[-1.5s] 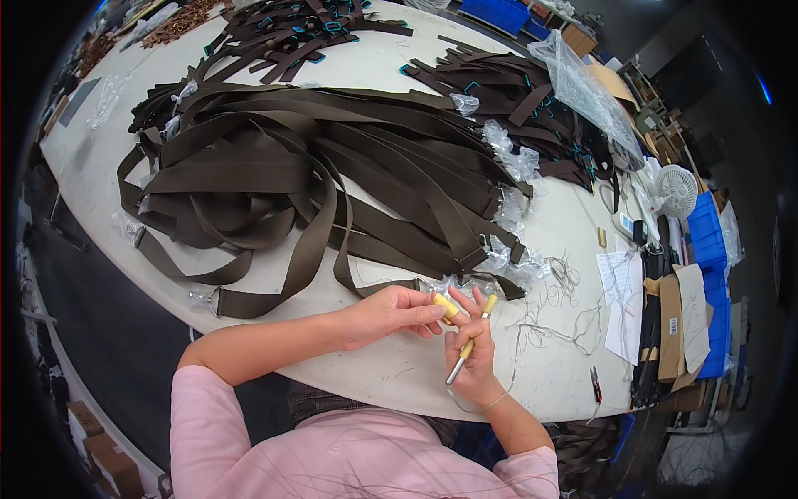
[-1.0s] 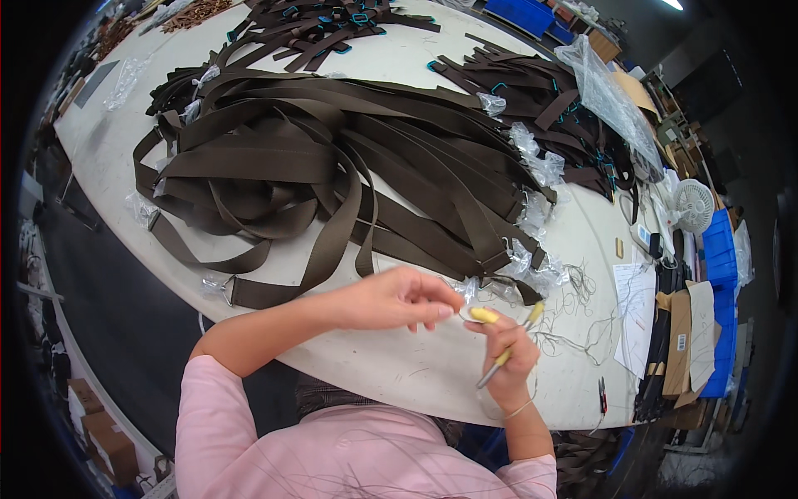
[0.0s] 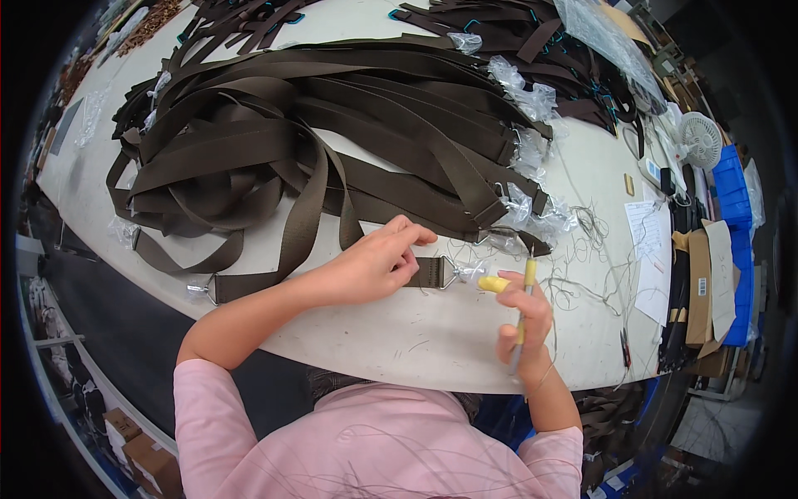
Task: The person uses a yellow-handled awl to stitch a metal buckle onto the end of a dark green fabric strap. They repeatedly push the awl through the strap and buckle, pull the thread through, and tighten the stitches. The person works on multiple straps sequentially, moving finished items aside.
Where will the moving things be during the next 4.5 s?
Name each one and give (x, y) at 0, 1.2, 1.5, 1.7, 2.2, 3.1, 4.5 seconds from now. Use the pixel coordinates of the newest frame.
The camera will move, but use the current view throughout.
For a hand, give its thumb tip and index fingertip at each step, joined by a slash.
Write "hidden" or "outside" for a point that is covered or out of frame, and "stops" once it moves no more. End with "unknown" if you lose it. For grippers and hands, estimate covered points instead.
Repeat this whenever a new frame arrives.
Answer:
yellow-handled awl tool: (522, 319) (502, 301) (454, 254) (466, 263) (473, 284) (525, 306) (484, 294)
dark green strap with metal buckle: (424, 272) (368, 250) (360, 238) (385, 248) (420, 279) (413, 283) (414, 283)
left hand: (411, 269)/(430, 246) (386, 247)/(377, 245) (376, 227)/(373, 226) (397, 246)/(399, 231) (417, 287)/(428, 260) (418, 286)/(414, 280) (399, 283)/(425, 262)
right hand: (492, 324)/(503, 297) (471, 284)/(468, 273) (428, 251)/(446, 242) (433, 262)/(455, 257) (459, 275)/(465, 273) (552, 303)/(499, 291) (492, 261)/(463, 294)

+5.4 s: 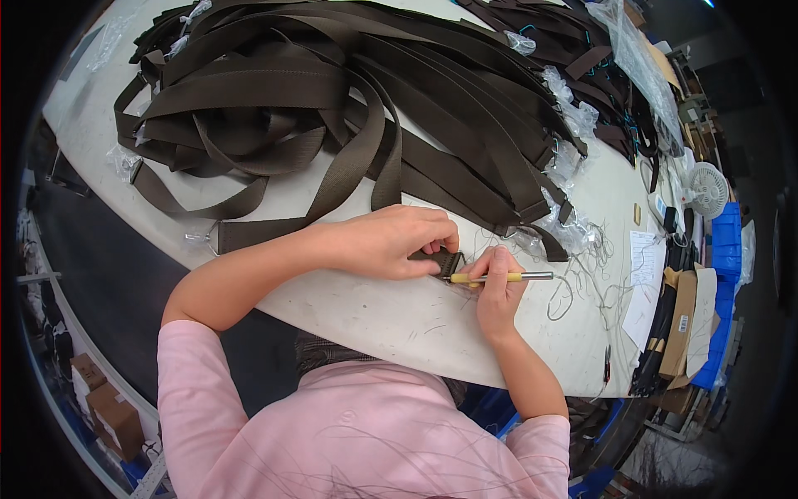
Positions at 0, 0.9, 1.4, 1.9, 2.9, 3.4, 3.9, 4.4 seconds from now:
yellow-handled awl tool: (499, 277) (499, 278) (497, 278) (496, 277) (496, 276) (525, 274) (511, 274) (493, 275)
left hand: (435, 266)/(441, 252) (422, 261)/(439, 256) (420, 263)/(436, 254) (424, 261)/(431, 254) (439, 252)/(437, 242) (435, 249)/(444, 234) (429, 269)/(422, 250) (430, 251)/(423, 247)
right hand: (500, 247)/(474, 275) (504, 246)/(474, 277) (494, 247)/(468, 276) (493, 246)/(467, 274) (493, 246)/(466, 275) (541, 246)/(507, 272) (513, 243)/(483, 273) (489, 244)/(465, 274)

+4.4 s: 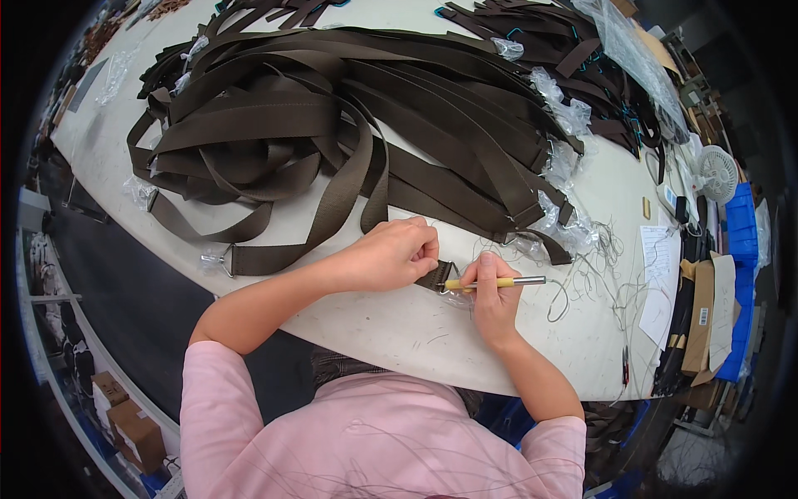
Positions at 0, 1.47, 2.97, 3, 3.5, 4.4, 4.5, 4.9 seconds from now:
yellow-handled awl tool: (494, 283) (501, 270) (499, 290) (494, 292) (502, 290) (533, 289) (545, 301) (506, 278)
left hand: (431, 263)/(424, 260) (425, 254)/(435, 249) (413, 286)/(446, 254) (413, 285)/(445, 256) (420, 252)/(441, 237) (446, 272)/(441, 265) (443, 268)/(438, 263) (443, 260)/(435, 259)
right hand: (487, 252)/(466, 283) (503, 242)/(476, 269) (478, 272)/(480, 259) (472, 273)/(475, 259) (481, 275)/(485, 263) (497, 271)/(509, 252) (517, 302)/(521, 262) (510, 248)/(477, 276)

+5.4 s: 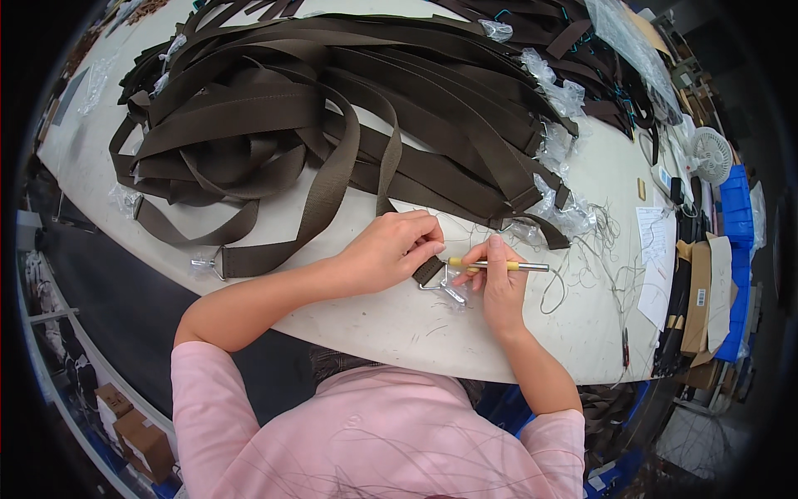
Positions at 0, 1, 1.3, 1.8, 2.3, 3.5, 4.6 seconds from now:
yellow-handled awl tool: (497, 264) (498, 264) (491, 264) (491, 264) (512, 263) (508, 261) (528, 257)
dark green strap with metal buckle: (428, 271) (442, 264) (442, 264) (443, 263) (453, 254) (454, 256) (464, 266)
left hand: (439, 249)/(429, 248) (426, 272)/(431, 264) (428, 269)/(432, 261) (427, 266)/(433, 258) (434, 264)/(458, 238) (432, 262)/(456, 240) (448, 262)/(449, 255)
right hand: (498, 236)/(468, 262) (496, 234)/(469, 268) (489, 233)/(465, 266) (489, 233)/(466, 266) (517, 234)/(488, 265) (511, 229)/(482, 264) (535, 227)/(508, 258)

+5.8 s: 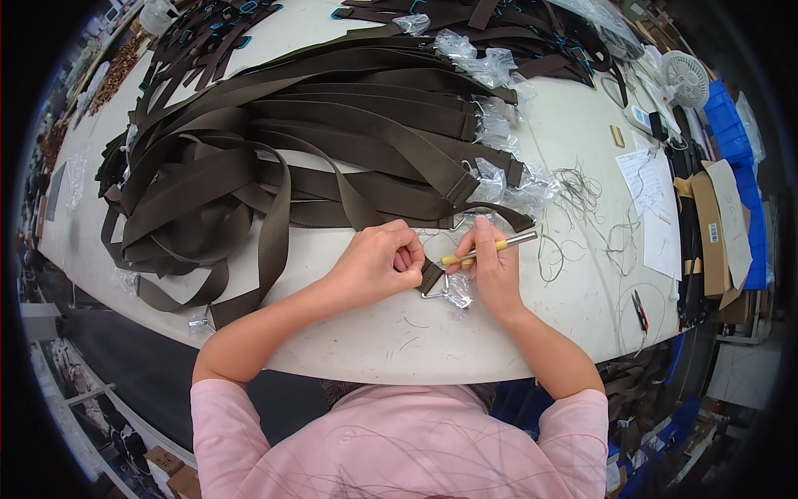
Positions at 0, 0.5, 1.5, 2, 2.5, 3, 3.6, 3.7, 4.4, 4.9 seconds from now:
yellow-handled awl tool: (489, 248) (531, 273) (540, 133) (593, 138) (476, 331) (493, 278) (491, 283) (484, 289) (488, 268) (468, 290)
dark green strap with metal buckle: (429, 274) (420, 260) (468, 134) hidden hidden hidden hidden hidden hidden hidden
dark green strap with metal buckle: hidden hidden hidden (446, 215) (390, 338) (404, 261) (408, 238) (399, 222) (400, 217) (418, 207)
left hand: (412, 270)/(413, 262) (355, 225)/(375, 228) (301, 214)/(290, 222) (426, 231)/(429, 222) (385, 346)/(381, 322) (409, 265)/(403, 262) (417, 241)/(397, 238) (410, 224)/(389, 223) (410, 223)/(398, 218) (431, 211)/(421, 208)
right hand: (482, 217)/(460, 254) (522, 252)/(506, 239) (492, 125)/(519, 122) (556, 120)/(570, 122) (440, 336)/(456, 327) (478, 278)/(483, 275) (461, 284)/(476, 280) (455, 289)/(471, 286) (464, 268)/(473, 271) (436, 283)/(460, 290)

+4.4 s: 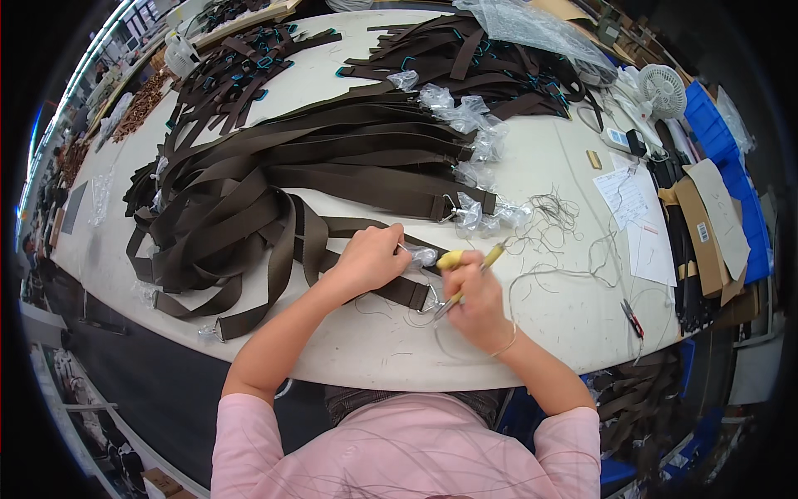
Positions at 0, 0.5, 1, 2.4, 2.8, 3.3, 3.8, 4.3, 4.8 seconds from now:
yellow-handled awl tool: (469, 282) (450, 298) (492, 263) (498, 274) (468, 282) (461, 285) (476, 297) (451, 282) (440, 293)
dark green strap with metal buckle: (397, 247) (412, 238) (466, 246) (411, 254) stops
dark green strap with metal buckle: (405, 292) (405, 292) (407, 268) (399, 295) (399, 293) (398, 292) (402, 291) (380, 273) (399, 274)
left hand: (404, 250)/(394, 247) (422, 241)/(414, 239) (411, 282)/(420, 255) (408, 310)/(414, 296) (410, 304)/(408, 299) (410, 301)/(409, 295) (395, 312)/(413, 283) (402, 311)/(398, 291) (409, 291)/(403, 277)
right hand: (449, 284)/(454, 284) (423, 294)/(442, 297) (461, 275)/(482, 264) (503, 262)/(469, 271) (455, 254)/(447, 296) (447, 258)/(443, 298) (450, 295)/(450, 294) (428, 288)/(437, 284) (429, 306)/(430, 296)

